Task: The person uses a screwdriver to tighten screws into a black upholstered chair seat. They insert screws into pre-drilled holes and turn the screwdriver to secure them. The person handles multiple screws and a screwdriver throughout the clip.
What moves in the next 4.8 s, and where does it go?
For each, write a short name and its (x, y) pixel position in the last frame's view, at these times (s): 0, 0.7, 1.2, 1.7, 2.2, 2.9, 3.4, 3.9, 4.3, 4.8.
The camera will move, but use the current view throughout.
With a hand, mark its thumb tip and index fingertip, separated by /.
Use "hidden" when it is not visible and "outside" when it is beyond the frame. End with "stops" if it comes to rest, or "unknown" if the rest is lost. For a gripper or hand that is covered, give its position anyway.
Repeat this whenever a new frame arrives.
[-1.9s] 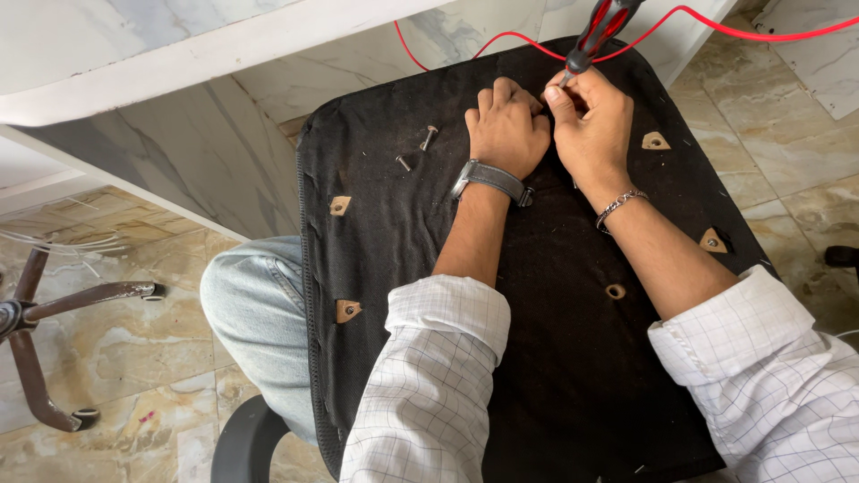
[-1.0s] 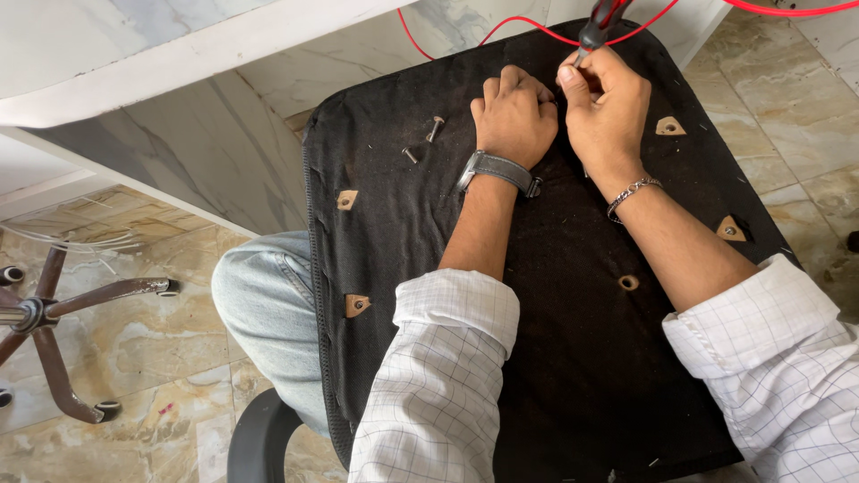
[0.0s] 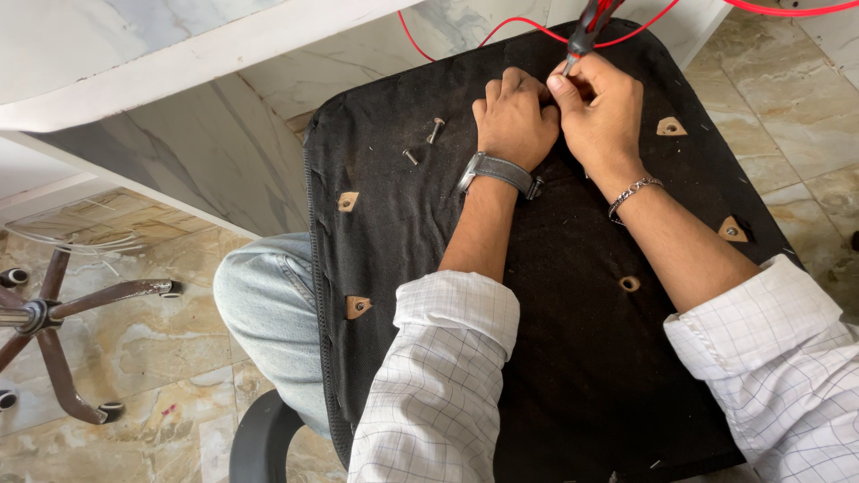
red and black screwdriver: (587, 31) (579, 28) (583, 33) (583, 33) (575, 28) (617, 25) (610, 28) (621, 29) (607, 30) (614, 34)
left hand: (547, 110)/(543, 99) (546, 105)/(539, 96) (549, 108)/(542, 99) (548, 107)/(539, 92) (558, 103)/(544, 93) (550, 92)/(541, 86) (545, 97)/(538, 90) (561, 109)/(547, 95) (556, 111)/(543, 101) (550, 101)/(545, 98)
right hand: (552, 77)/(555, 85) (550, 77)/(556, 82) (554, 82)/(565, 77) (552, 81)/(567, 76) (558, 77)/(574, 82) (580, 63)/(585, 60) (576, 70)/(581, 67) (584, 65)/(590, 65) (571, 70)/(574, 68) (577, 66)/(579, 63)

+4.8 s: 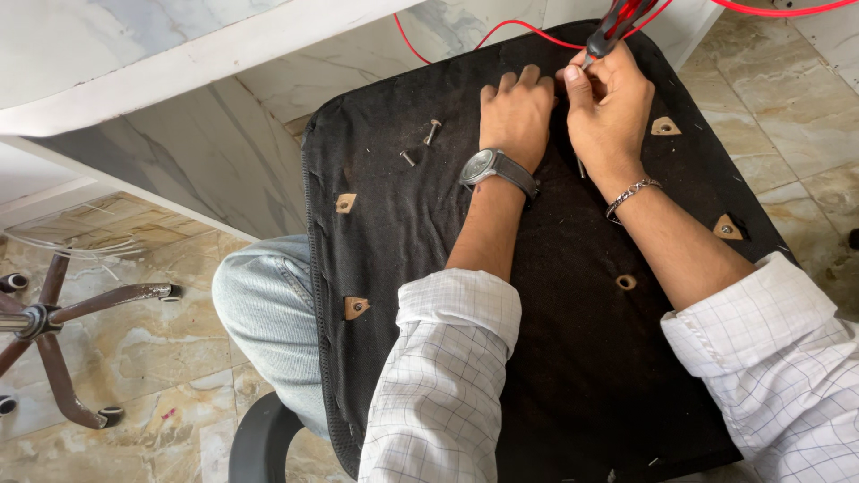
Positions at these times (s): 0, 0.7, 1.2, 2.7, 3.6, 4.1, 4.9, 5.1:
red and black screwdriver: (608, 32) (605, 32) (595, 79) (575, 103) (571, 113) (565, 122) (560, 132) (556, 124)
left hand: (545, 100)/(541, 97) (497, 66)/(488, 87) (466, 100)/(449, 116) (464, 103)/(450, 121) (468, 110)/(457, 127) (468, 111)/(455, 129) (468, 114)/(454, 131) (473, 116)/(458, 131)
right hand: (571, 65)/(573, 62) (551, 72)/(557, 69) (512, 150)/(515, 150) (501, 178)/(504, 184) (499, 180)/(505, 181) (491, 182)/(496, 181) (483, 193)/(492, 198) (484, 191)/(490, 194)

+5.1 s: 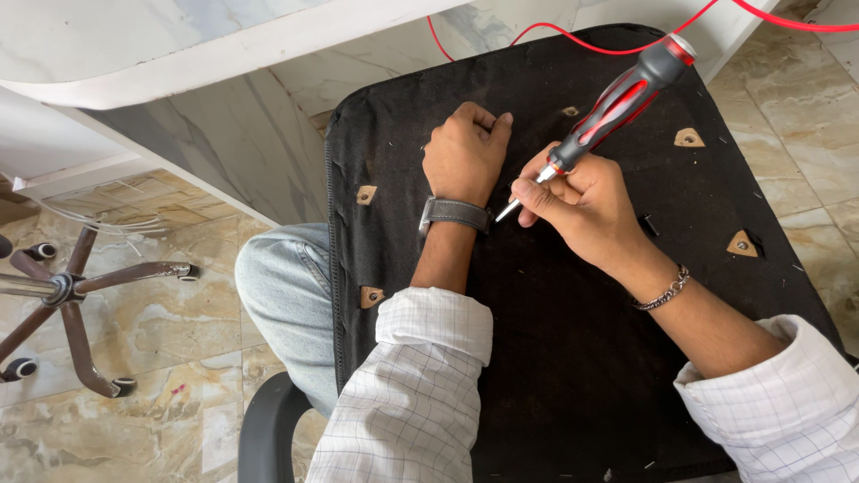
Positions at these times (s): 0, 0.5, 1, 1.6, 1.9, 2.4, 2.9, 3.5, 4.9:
red and black screwdriver: (596, 126) (599, 133) (700, 88) (713, 334) (664, 340) (621, 308) (654, 283) (579, 146) (652, 221)
short black screw: hidden (483, 210) (483, 210) (483, 210) (483, 210) hidden hidden (477, 188) (503, 197)
left hand: (509, 116)/(492, 129) (510, 125)/(492, 137) (456, 178)/(432, 185) (549, 391)/(522, 299) (536, 381)/(523, 297) (566, 277)/(562, 207) (529, 261)/(513, 201) (478, 196)/(476, 176) (508, 201)/(500, 196)
right hand: (518, 187)/(523, 191) (522, 188)/(527, 191) (619, 136)/(612, 147) (632, 288)/(619, 291) (600, 304)/(593, 299) (565, 272)/(562, 267) (588, 244)/(579, 244) (523, 176)/(523, 192) (559, 196)/(563, 200)

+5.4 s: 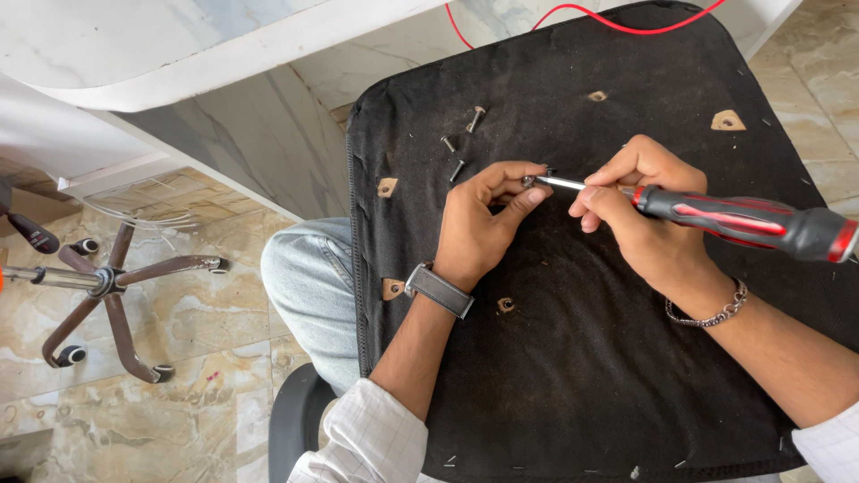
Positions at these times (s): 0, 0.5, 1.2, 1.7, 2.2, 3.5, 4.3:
red and black screwdriver: (698, 212) (706, 207) (712, 195) (712, 202) (712, 202) (705, 199) (688, 222)
left hand: (541, 192)/(543, 169) (530, 185)/(552, 176) (522, 171)/(540, 201) (519, 175)/(523, 218) (520, 177)/(525, 217) (527, 177)/(531, 181) (528, 176)/(528, 182)
right hand: (593, 186)/(598, 187) (589, 188)/(596, 192) (605, 184)/(607, 192) (602, 187)/(605, 193) (604, 188)/(604, 196) (596, 189)/(599, 198) (581, 196)/(583, 197)

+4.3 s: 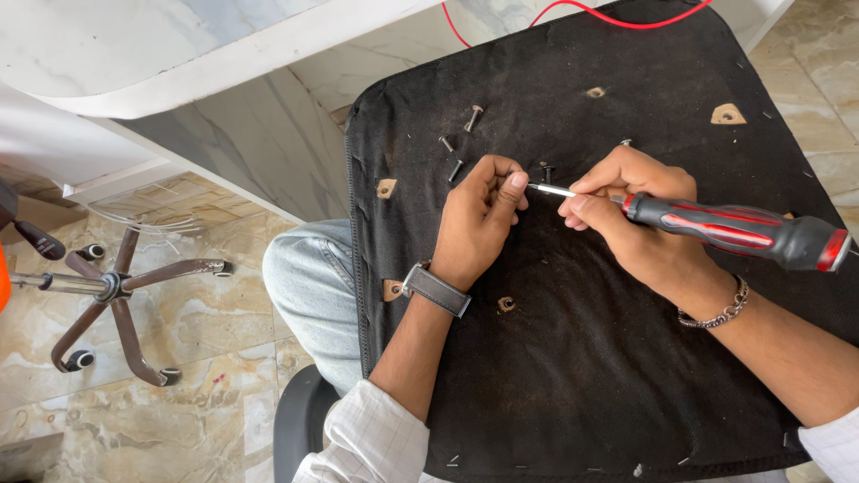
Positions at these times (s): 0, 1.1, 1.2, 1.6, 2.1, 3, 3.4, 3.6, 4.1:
red and black screwdriver: (687, 219) (685, 211) (687, 215) (694, 205) (691, 200) (695, 194) (699, 195) (696, 194) (693, 200)
short black screw: (526, 186) (532, 189) (537, 187) (529, 184) (533, 183) (536, 197) (537, 202) (538, 205) (538, 190)
left hand: (526, 175)/(526, 181) (528, 179)/(540, 172) (530, 182)/(541, 170) (531, 186)/(542, 171) (530, 184)/(542, 166) (540, 192)/(546, 179) (536, 190)/(540, 177) (539, 189)/(540, 177) (530, 179)/(537, 172)
right hand: (579, 195)/(581, 195) (578, 192)/(581, 193) (580, 187)/(584, 188) (588, 186)/(587, 188) (584, 190)/(582, 198) (590, 185)/(590, 192) (595, 184)/(593, 190) (590, 190)/(591, 197) (587, 191)/(590, 197)

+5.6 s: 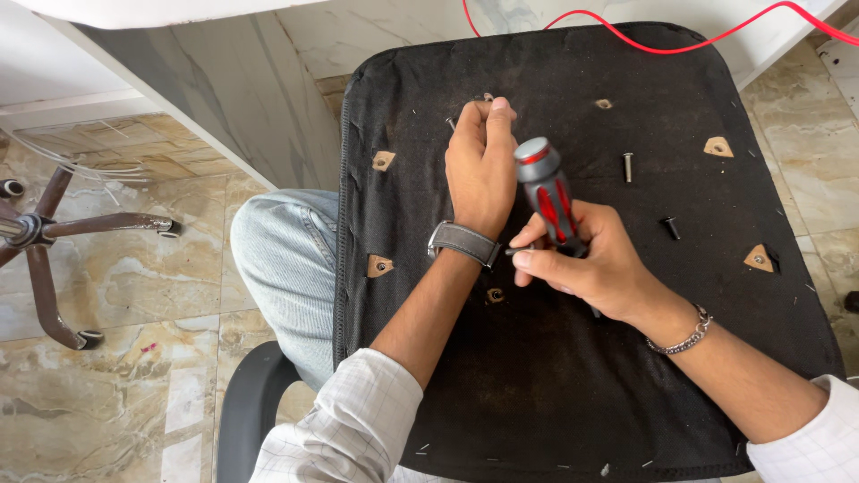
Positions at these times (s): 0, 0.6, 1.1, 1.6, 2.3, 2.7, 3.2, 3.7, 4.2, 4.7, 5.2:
red and black screwdriver: (557, 217) (549, 217) (545, 221) (540, 222) (535, 218) (540, 215) (538, 217) (611, 163) (592, 173) (608, 154) (734, 125)
short black screw: (514, 251) (509, 246) (510, 249) (508, 249) (508, 247) (510, 244) (510, 246) (538, 211) (566, 177) (562, 159) (552, 161)
left hand: (500, 101)/(512, 121) (501, 101)/(514, 124) (500, 103)/(514, 126) (501, 105)/(516, 127) (509, 108)/(524, 132) (506, 108)/(523, 131) (506, 109)/(523, 134) (566, 167)/(570, 186) (560, 158)/(564, 182) (550, 157)/(551, 170) (546, 150)/(546, 177)
right hand: (523, 257)/(523, 251) (522, 247)/(520, 241) (521, 248)/(518, 244) (519, 248)/(517, 244) (518, 245)/(517, 242) (521, 243)/(521, 238) (520, 248)/(519, 242) (576, 170)/(582, 164) (559, 185)/(573, 180) (580, 169)/(576, 157) (782, 107)/(703, 126)

